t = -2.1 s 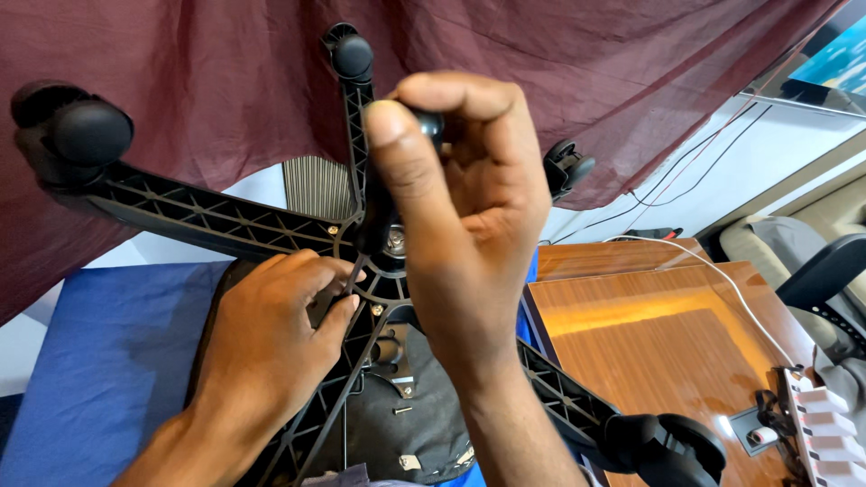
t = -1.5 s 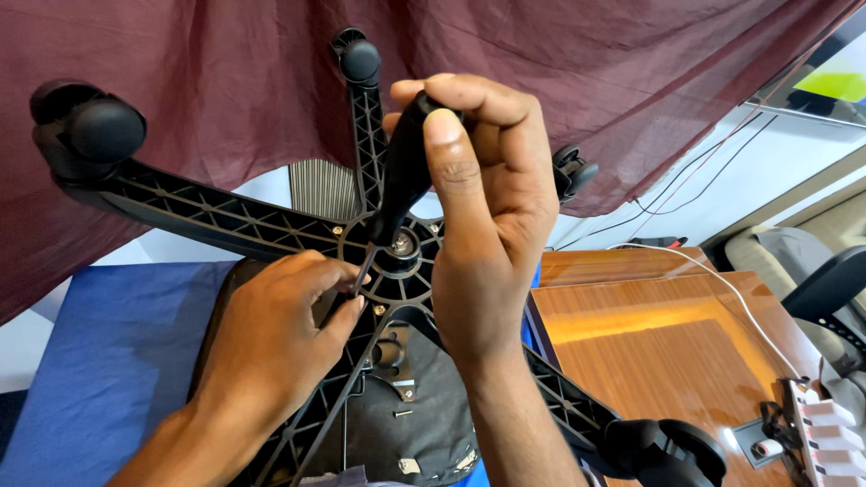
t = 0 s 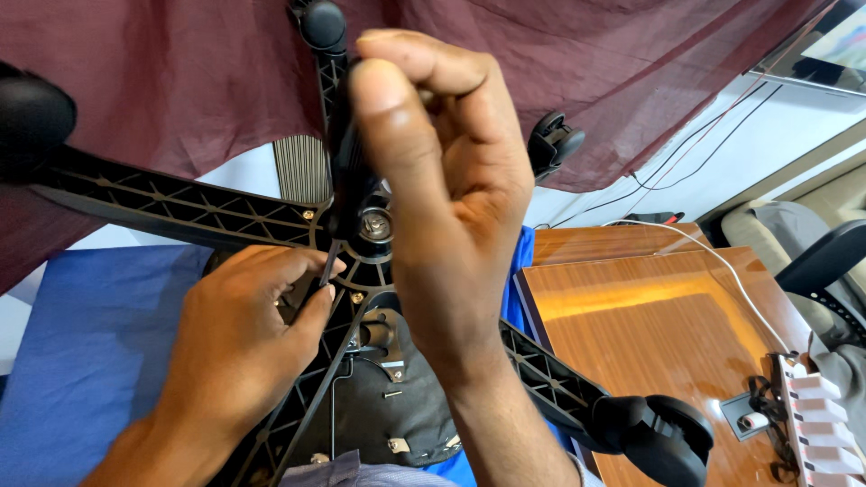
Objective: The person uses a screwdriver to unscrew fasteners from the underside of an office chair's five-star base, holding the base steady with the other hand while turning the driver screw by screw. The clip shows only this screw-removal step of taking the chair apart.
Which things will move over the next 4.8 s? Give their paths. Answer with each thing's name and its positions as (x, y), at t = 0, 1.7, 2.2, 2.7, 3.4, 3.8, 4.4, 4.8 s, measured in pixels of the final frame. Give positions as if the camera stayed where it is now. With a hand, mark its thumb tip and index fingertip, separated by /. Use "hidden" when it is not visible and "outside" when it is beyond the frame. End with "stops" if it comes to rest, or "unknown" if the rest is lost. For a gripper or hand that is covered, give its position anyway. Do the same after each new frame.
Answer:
black-handled screwdriver: (349, 176) hidden hidden hidden hidden hidden (383, 170) (353, 175)

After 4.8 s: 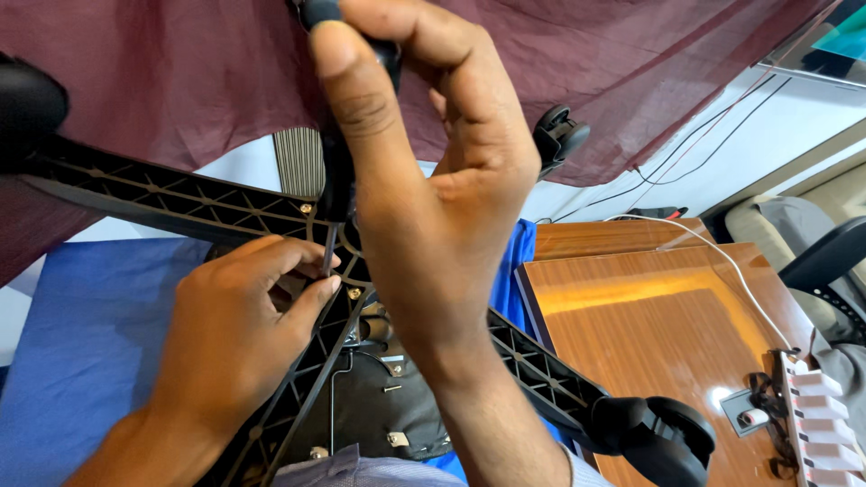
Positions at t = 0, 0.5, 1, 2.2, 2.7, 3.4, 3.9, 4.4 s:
black-handled screwdriver: (337, 160) (335, 166) (359, 173) (365, 191) (382, 196) (376, 211) (374, 182) (379, 192)
left hand: (333, 284)/(321, 262) (328, 282)/(318, 255) (330, 292)/(317, 271) (347, 286)/(334, 270) (352, 286)/(342, 260) (350, 290)/(337, 258) (346, 291)/(341, 260) (350, 288)/(342, 267)
right hand: (333, 83)/(350, 71) (360, 63)/(368, 74) (375, 75)/(381, 76) (373, 121)/(367, 104) (398, 139)/(389, 111) (365, 117)/(380, 101) (363, 76)/(386, 59) (358, 66)/(385, 49)

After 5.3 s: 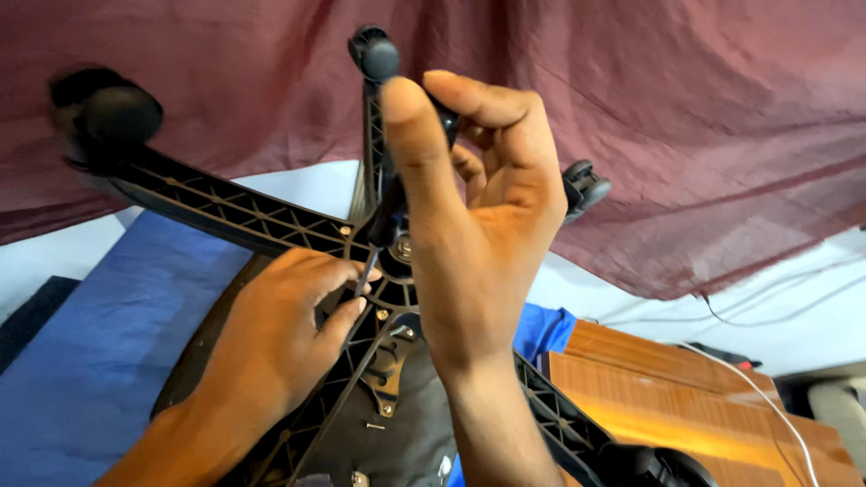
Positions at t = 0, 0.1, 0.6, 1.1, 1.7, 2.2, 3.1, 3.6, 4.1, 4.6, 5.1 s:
black-handled screwdriver: (392, 200) (391, 198) (374, 199) (382, 188) (392, 194) (396, 193) (394, 192) (385, 194) (386, 213) (401, 215) (391, 199)
left hand: (361, 305)/(357, 278) (362, 304)/(356, 276) (361, 302)/(354, 280) (359, 304)/(354, 278) (354, 300)/(357, 263) (350, 306)/(353, 275) (348, 308)/(356, 248) (351, 305)/(360, 266) (356, 305)/(361, 277) stops
right hand: (413, 102)/(426, 98) (405, 106)/(426, 99) (396, 134)/(413, 129) (408, 126)/(420, 112) (429, 134)/(436, 119) (447, 123)/(449, 119) (427, 121)/(424, 115) (398, 110)/(414, 100) (399, 131)/(415, 124) (416, 149)/(437, 136) (414, 132)/(441, 120)

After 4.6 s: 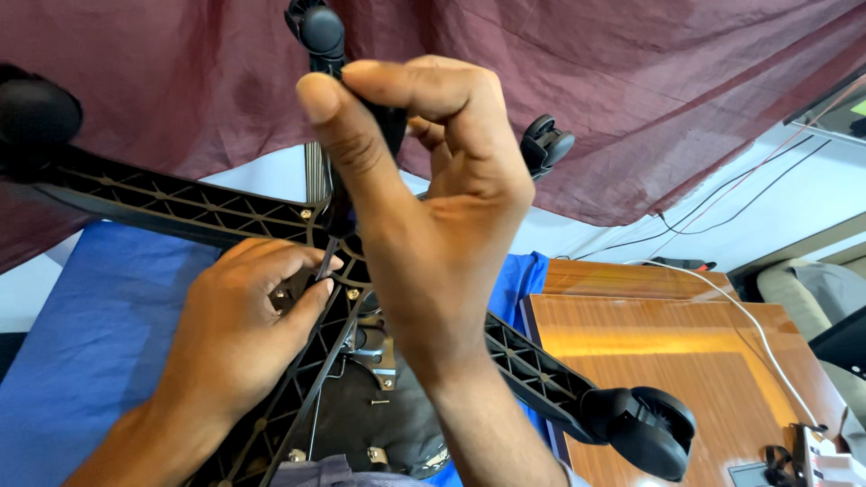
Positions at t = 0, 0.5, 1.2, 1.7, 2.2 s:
black-handled screwdriver: (340, 192) (326, 177) (347, 179) (346, 184) (340, 186)
right hand: (339, 116)/(359, 98) (332, 98)/(361, 80) (367, 99)/(380, 91) (347, 96)/(375, 75) (337, 113)/(371, 85)

